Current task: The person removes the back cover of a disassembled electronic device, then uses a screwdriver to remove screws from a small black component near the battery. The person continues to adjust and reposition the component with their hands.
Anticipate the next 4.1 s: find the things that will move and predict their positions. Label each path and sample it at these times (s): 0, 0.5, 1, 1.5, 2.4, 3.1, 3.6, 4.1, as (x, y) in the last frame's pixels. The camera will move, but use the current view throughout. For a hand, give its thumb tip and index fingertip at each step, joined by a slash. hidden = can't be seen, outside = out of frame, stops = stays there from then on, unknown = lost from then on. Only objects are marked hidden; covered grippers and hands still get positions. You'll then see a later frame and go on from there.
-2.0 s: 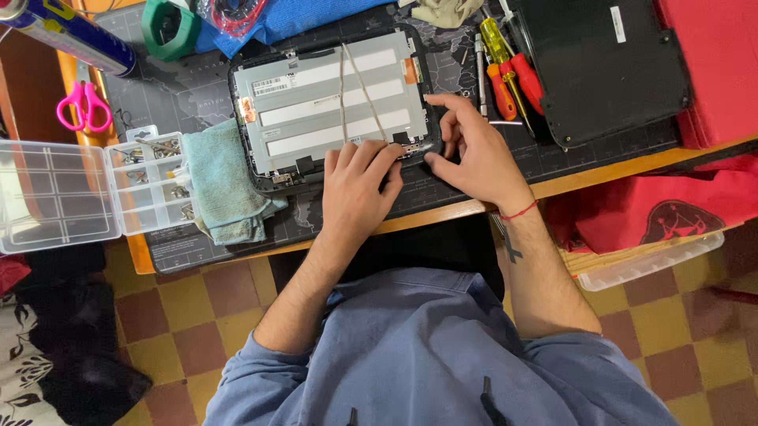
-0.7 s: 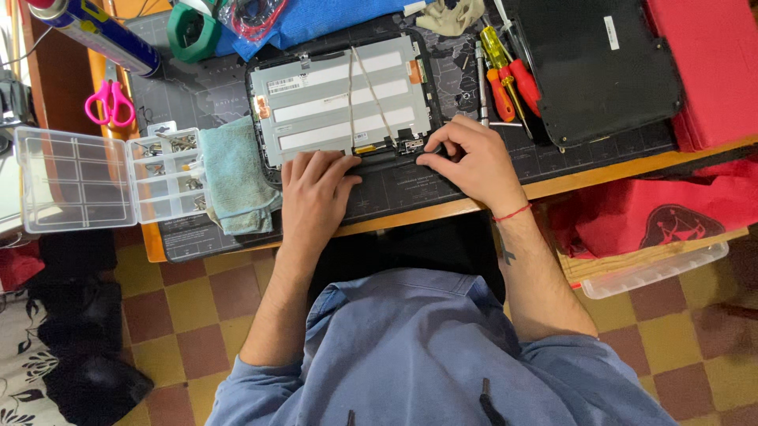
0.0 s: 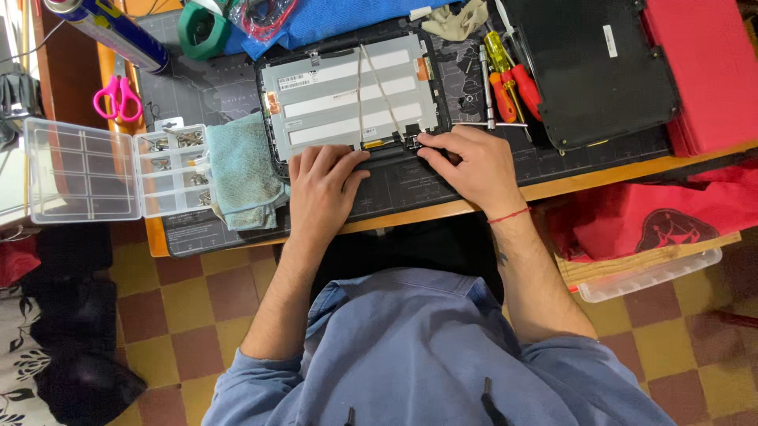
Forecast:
left hand: (369, 169)/(366, 153) (365, 173)/(362, 158) (353, 172)/(352, 162) (315, 162)/(316, 152) (275, 173)/(274, 166) (295, 182)/(294, 180) (417, 170)/(422, 164) (411, 175)/(417, 170)
right hand: (421, 147)/(419, 142) (423, 150)/(418, 141) (424, 157)/(419, 134) (421, 156)/(414, 135) (290, 167)/(296, 164) (331, 169)/(325, 162) (526, 101)/(523, 90) (507, 105)/(521, 95)

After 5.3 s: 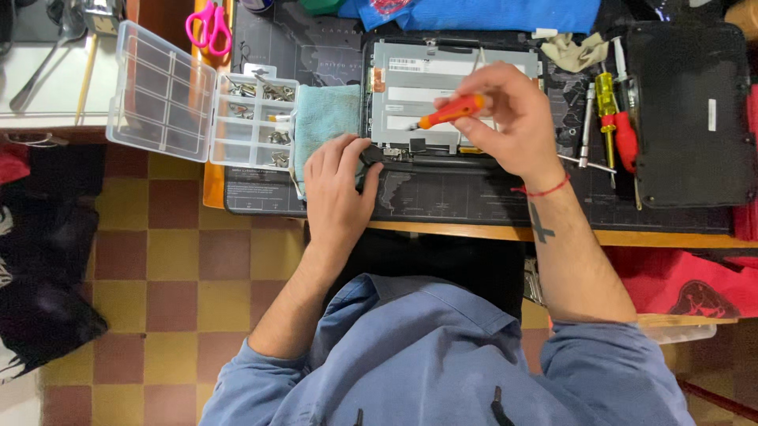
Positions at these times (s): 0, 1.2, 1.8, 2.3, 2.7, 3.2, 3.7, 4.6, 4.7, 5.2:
orange and red screwdriver: (448, 114) (408, 136) (408, 136) (396, 137) stops
right hand: (456, 113)/(457, 92) (406, 137)/(410, 109) (409, 133)/(408, 108) (397, 133)/(380, 129) (400, 130)/(385, 122) (389, 144)/(375, 136) (374, 144)/(371, 119) (384, 140)/(384, 127) (386, 134)/(379, 121) (391, 133)/(377, 124)

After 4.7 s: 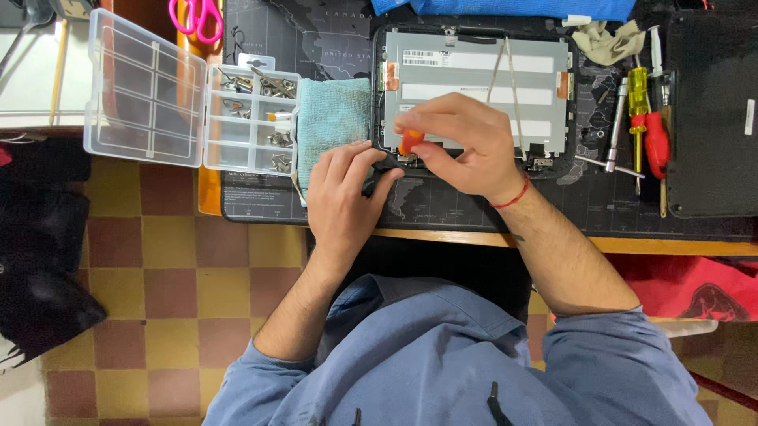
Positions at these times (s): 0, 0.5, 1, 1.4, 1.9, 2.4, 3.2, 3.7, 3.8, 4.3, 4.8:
orange and red screwdriver: (410, 141) (407, 146) (410, 142) (406, 143) (407, 149) (406, 147) (409, 145) (412, 141) (414, 136) (424, 130) (433, 109)
right hand: (406, 146)/(398, 131) (411, 144)/(396, 134) (421, 134)/(393, 118) (411, 147)/(394, 129) (411, 144)/(393, 133) (406, 154)/(395, 131) (414, 147)/(400, 131) (405, 150)/(401, 120) (411, 144)/(402, 112) (409, 140)/(415, 110) (428, 108)/(438, 67)

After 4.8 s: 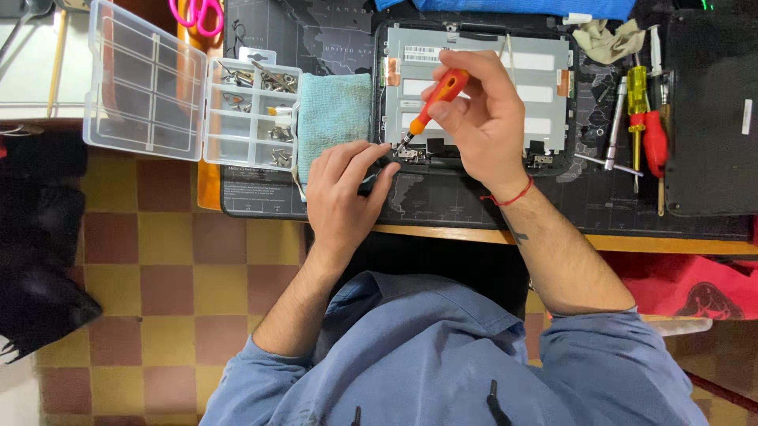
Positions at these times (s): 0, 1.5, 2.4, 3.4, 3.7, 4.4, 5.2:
orange and red screwdriver: (436, 104) (437, 104) (359, 120) (379, 111) (380, 104) (382, 101) (443, 126)
left hand: (393, 159)/(387, 147) (350, 152)/(350, 149) (254, 161)/(253, 154) (231, 176)/(232, 154) (225, 177)/(223, 147) (218, 170)/(213, 154) (378, 153)/(377, 145)
right hand: (431, 103)/(442, 62) (439, 106)/(455, 67) (350, 129)/(383, 99) (377, 121)/(408, 91) (377, 112)/(410, 81) (384, 111)/(419, 73) (434, 137)/(447, 100)

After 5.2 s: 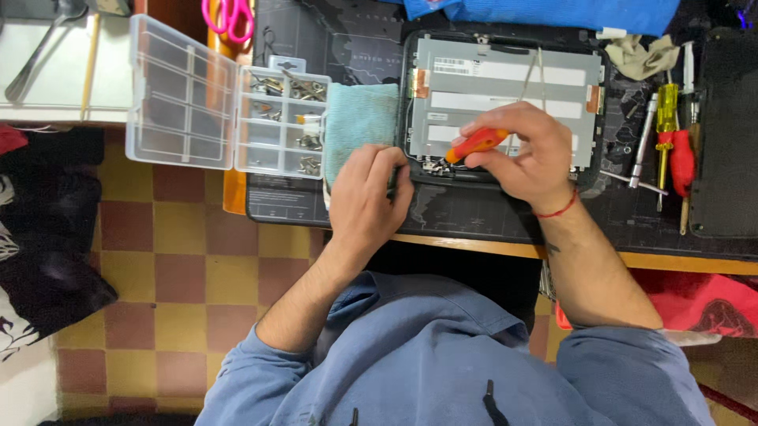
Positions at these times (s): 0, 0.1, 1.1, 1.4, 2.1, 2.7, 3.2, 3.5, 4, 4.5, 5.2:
orange and red screwdriver: (471, 146) (471, 148) (452, 164) stops
left hand: (402, 166)/(404, 159) (403, 168)/(405, 161) (412, 171)/(414, 166) (413, 171)/(413, 165) (414, 171)/(414, 167) (413, 172)/(414, 168) (413, 171)/(414, 168) (414, 171)/(415, 169) (414, 171)/(414, 169) (416, 170)/(420, 165) (418, 169)/(422, 167)
right hand: (462, 156)/(478, 120) (459, 158)/(477, 120) (451, 165)/(443, 149) (443, 190)/(447, 159) (455, 174)/(454, 156) (453, 169)/(454, 155) (448, 165)/(451, 153) (457, 167)/(452, 157) (449, 173)/(451, 160) (450, 166)/(449, 149) (451, 175)/(444, 158)

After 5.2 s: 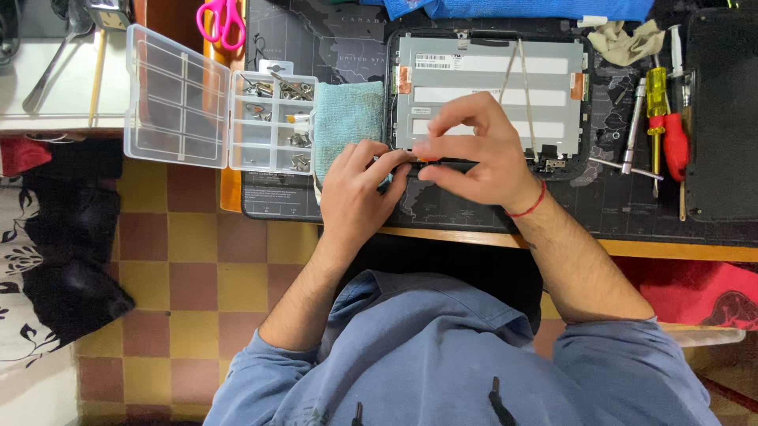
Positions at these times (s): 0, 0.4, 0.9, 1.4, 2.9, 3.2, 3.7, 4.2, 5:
orange and red screwdriver: (428, 155) (427, 154) (430, 156) (430, 151) (436, 155) (434, 143) (449, 133) (464, 118) (468, 112)
left hand: (402, 162)/(405, 158) (402, 163)/(407, 159) (405, 163)/(408, 158) (404, 163)/(407, 159) (403, 163)/(407, 160) (402, 163)/(406, 162) (402, 163)/(407, 160) (417, 167)/(419, 150) (409, 159)/(413, 154)
right hand: (427, 161)/(419, 144) (429, 155)/(420, 138) (422, 163)/(420, 138) (423, 158)/(419, 135) (436, 154)/(420, 128) (424, 149)/(421, 123) (449, 138)/(442, 101) (477, 113)/(481, 76) (480, 108)/(490, 72)

